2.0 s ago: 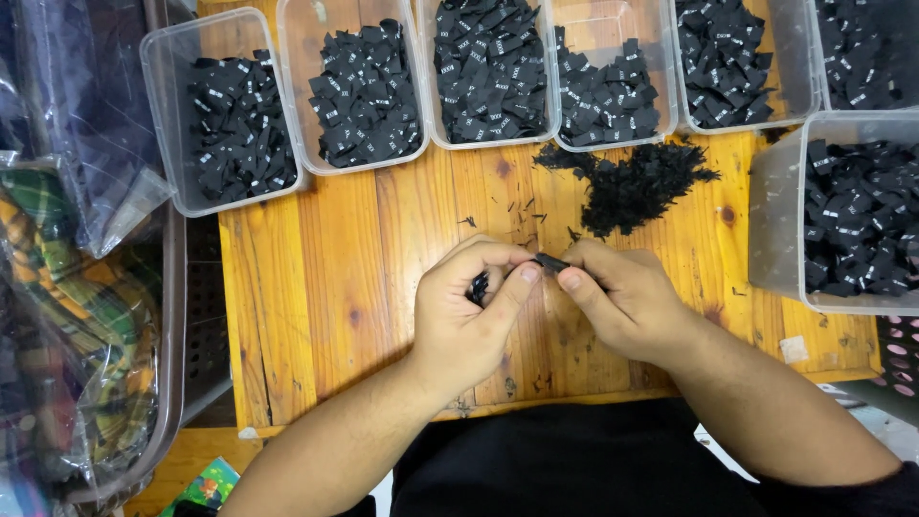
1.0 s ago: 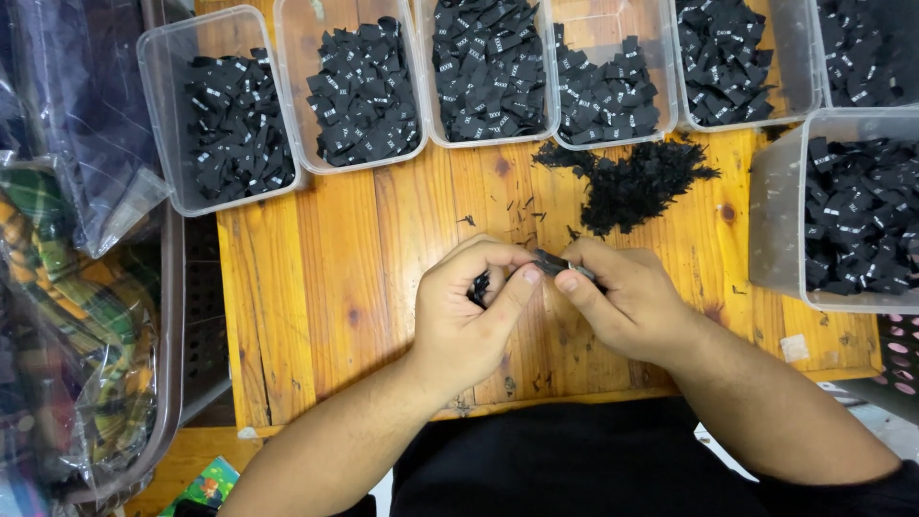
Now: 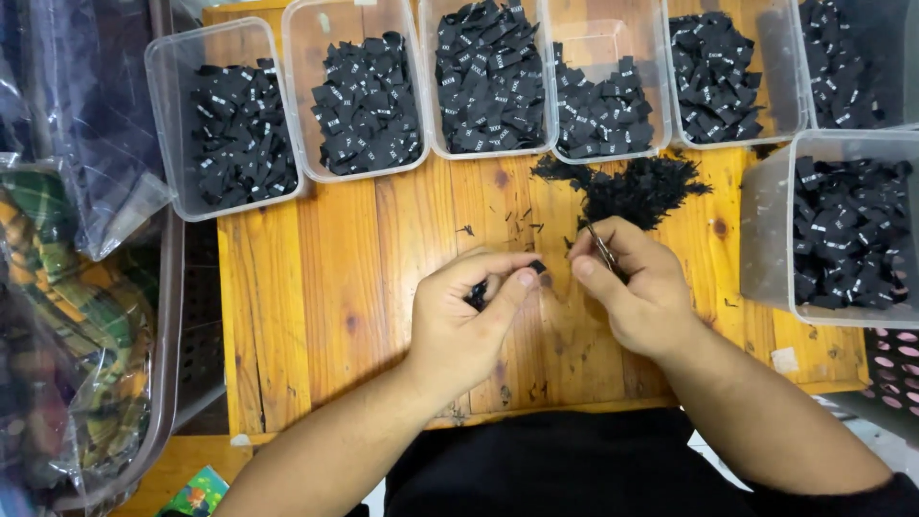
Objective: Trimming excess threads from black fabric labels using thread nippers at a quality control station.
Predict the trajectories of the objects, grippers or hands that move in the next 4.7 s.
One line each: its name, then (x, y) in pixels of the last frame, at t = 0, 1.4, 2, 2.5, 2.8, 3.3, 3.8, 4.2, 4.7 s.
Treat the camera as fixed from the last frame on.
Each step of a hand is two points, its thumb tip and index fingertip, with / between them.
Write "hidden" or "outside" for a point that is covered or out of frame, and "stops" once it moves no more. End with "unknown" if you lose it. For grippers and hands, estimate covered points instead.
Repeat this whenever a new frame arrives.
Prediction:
black thread nippers: (605, 251) (619, 247) (603, 277) (577, 290) (604, 264) (595, 261) (558, 268) stops
bunch of black fabric labels: (477, 296) hidden (496, 298) (516, 325) (506, 307) (480, 279) (476, 282) stops
small black fabric label: (536, 267) (439, 179) hidden hidden hidden hidden hidden hidden hidden
small black fabric label: hidden hidden hidden hidden (556, 269) (539, 259) (534, 262) stops
left hand: (533, 269)/(537, 258) (428, 196)/(428, 197) (466, 219)/(545, 208) (500, 246)/(564, 247) (542, 272)/(561, 261) (535, 267)/(534, 248) (530, 265)/(530, 250) (534, 266)/(530, 258) (531, 273)/(529, 265)
right hand: (582, 254)/(571, 254) (585, 258)/(572, 251) (553, 290)/(554, 268) (539, 304)/(533, 295) (558, 276)/(552, 269) (559, 267)/(561, 267) (567, 270)/(546, 287) (566, 273)/(555, 295) (564, 273)/(555, 299)

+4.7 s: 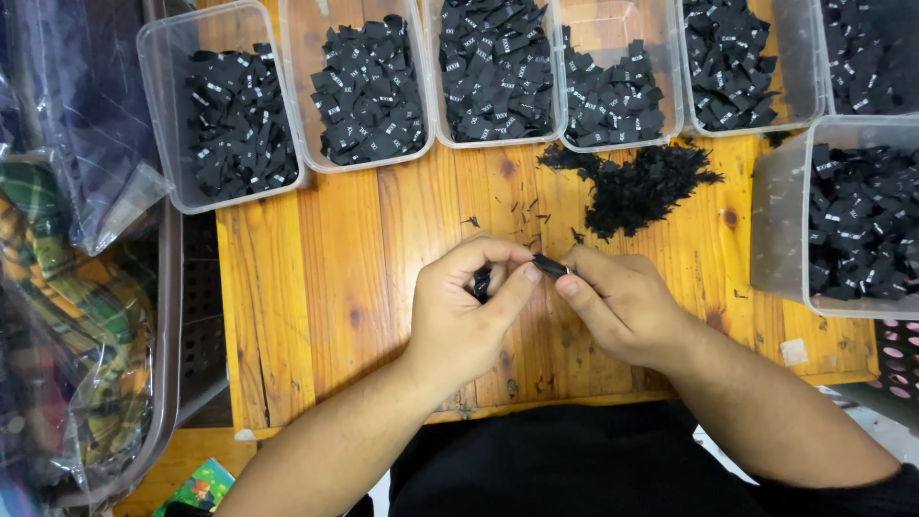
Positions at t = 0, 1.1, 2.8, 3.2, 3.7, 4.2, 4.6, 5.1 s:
black thread nippers: (559, 269) (557, 270) hidden hidden (617, 234) (588, 247) (599, 240) (591, 248)
bunch of black fabric labels: (480, 283) (477, 287) (482, 274) (466, 270) (470, 277) (486, 282) (473, 276) (483, 283)
small black fabric label: (537, 263) (538, 263) (530, 253) (517, 264) (538, 258) stops
left hand: (535, 268)/(533, 260) (538, 269)/(536, 266) (530, 256)/(540, 237) (511, 251)/(513, 237) (521, 256)/(519, 245) (540, 262)/(547, 240) (534, 258)/(533, 245) (541, 267)/(542, 252)
right hand: (568, 268)/(558, 294) (570, 268)/(561, 299) outside (715, 349)/(753, 358) (569, 257)/(567, 233) (554, 268)/(550, 260) stops

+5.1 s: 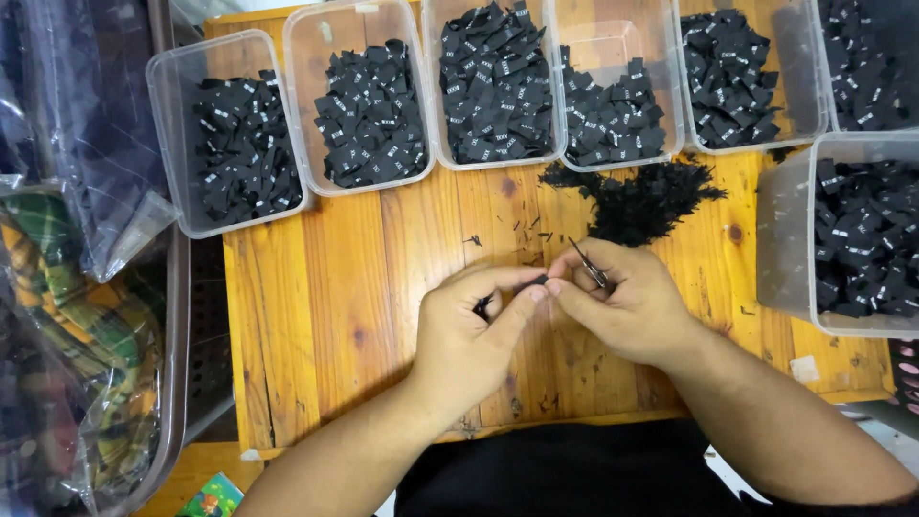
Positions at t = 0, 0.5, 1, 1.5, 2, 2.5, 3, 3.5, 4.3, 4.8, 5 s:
black thread nippers: (592, 269) (548, 278) (545, 284) stops
bunch of black fabric labels: (482, 306) (463, 296) (467, 301) (467, 306) stops
small black fabric label: (541, 280) (518, 266) (521, 270) (524, 274) stops
left hand: (541, 290)/(542, 275) (518, 260)/(519, 249) (522, 267)/(522, 256) (522, 274)/(522, 263) (523, 276)/(523, 265) (525, 273)/(525, 264) (521, 272)/(523, 260) (519, 273)/(522, 259) (528, 281)/(526, 273) stops
right hand: (557, 283)/(555, 277) (558, 284)/(541, 315) (553, 288)/(546, 323) (552, 290)/(545, 328) (550, 290)/(545, 329) (551, 293)/(544, 334) stops

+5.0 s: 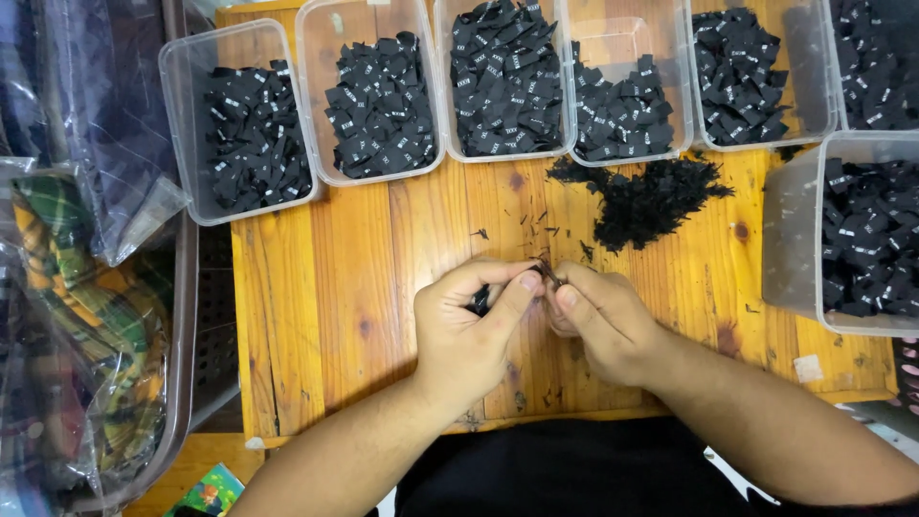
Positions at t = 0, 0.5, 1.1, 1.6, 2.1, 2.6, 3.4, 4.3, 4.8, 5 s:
black thread nippers: (553, 279) (550, 279) (557, 271) (550, 278) (549, 278) (578, 253) (583, 274) (574, 285) (607, 249) (612, 235)
bunch of black fabric labels: (480, 300) (477, 299) (477, 298) (476, 298) (478, 299) (453, 274) (458, 253) (487, 261) (495, 277) (502, 269)
small black fabric label: (536, 270) (534, 267) (532, 266) (534, 267) (534, 268) (509, 242) hidden hidden hidden hidden
left hand: (537, 270)/(537, 262) (535, 270)/(535, 262) (530, 270)/(532, 256) (535, 269)/(535, 258) (535, 273)/(535, 262) (500, 243)/(506, 223) (446, 198)/(495, 186) (465, 222)/(502, 212) (497, 232)/(518, 225) (536, 270)/(548, 251)
right hand: (562, 285)/(556, 328) (561, 286)/(553, 327) (570, 280)/(559, 322) (559, 284)/(555, 325) (558, 282)/(554, 326) (588, 264)/(566, 299) (538, 296)/(547, 273) (521, 288)/(531, 277) (551, 273)/(553, 264) (569, 260)/(562, 255)

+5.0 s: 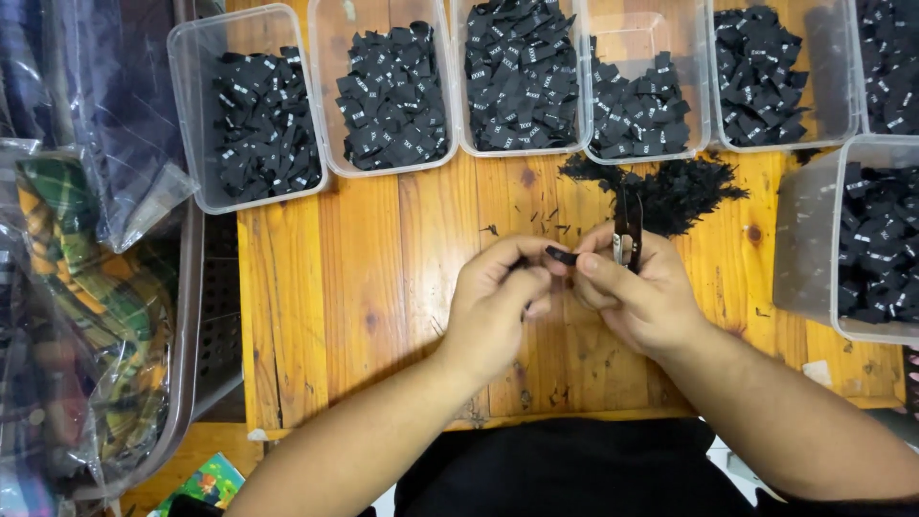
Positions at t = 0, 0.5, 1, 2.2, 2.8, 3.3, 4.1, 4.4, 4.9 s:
black thread nippers: (627, 237) (611, 252) (639, 233) (573, 274) (575, 275) (571, 276) (576, 266) (603, 258) (588, 269)
bunch of black fabric labels: (514, 269) (499, 280) (500, 279) (498, 292) (498, 293) (497, 295) (497, 292) (495, 287) (490, 281)
small black fabric label: (561, 256) (554, 254) (549, 258) (555, 268) (555, 269) (554, 270) (556, 266) (549, 261) (536, 262)
left hand: (550, 270)/(563, 252) (555, 259)/(548, 254) (556, 258)/(552, 247) (550, 264)/(554, 262) (553, 267)/(556, 267) (550, 266)/(556, 269) (551, 263)/(557, 255) (545, 261)/(556, 236) (531, 267)/(532, 251)
right hand: (582, 261)/(575, 257) (560, 271)/(563, 265) (593, 248)/(583, 243) (582, 280)/(570, 294) (581, 280)/(572, 296) (579, 278)/(570, 294) (594, 270)/(576, 300) (585, 264)/(567, 271) (543, 295)/(543, 273)

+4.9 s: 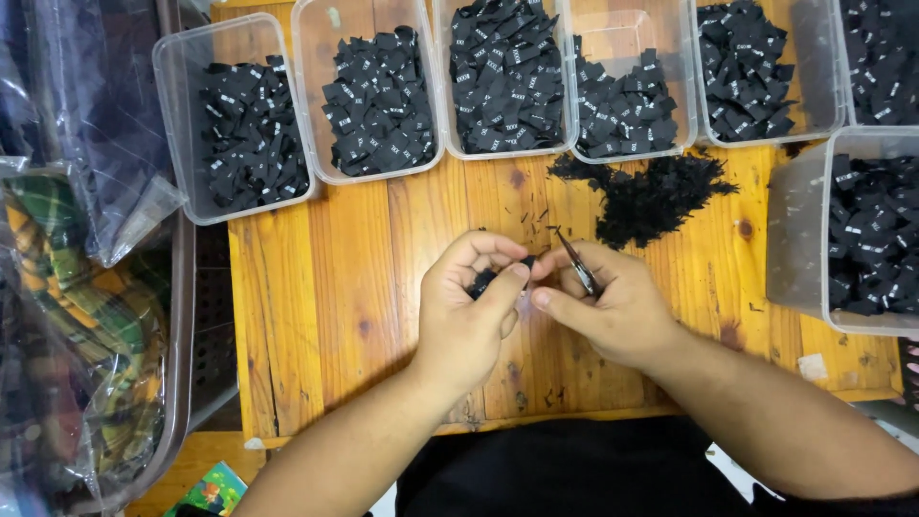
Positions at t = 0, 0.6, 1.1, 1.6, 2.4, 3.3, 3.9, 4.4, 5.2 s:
black thread nippers: (580, 269) (596, 257) (607, 256) (605, 259) (567, 259) (571, 275) (567, 280) (560, 276) (555, 267)
small black fabric label: (527, 263) (545, 269) (551, 263) (560, 274) (534, 266) (545, 279) (544, 280) (544, 274) (537, 264)
left hand: (522, 269)/(522, 252) (540, 267)/(545, 246) (537, 256)/(541, 244) (556, 272)/(558, 259) (528, 260)/(529, 252) (530, 272)/(534, 264) (541, 275)/(545, 272) (539, 272)/(542, 270) (530, 261)/(531, 250)
right hand: (536, 295)/(535, 273) (557, 266)/(554, 257) (567, 273)/(563, 262) (563, 273)/(565, 266) (570, 264)/(553, 275) (566, 275)/(551, 279) (561, 284)/(546, 291) (563, 277)/(549, 294) (566, 270)/(548, 292)

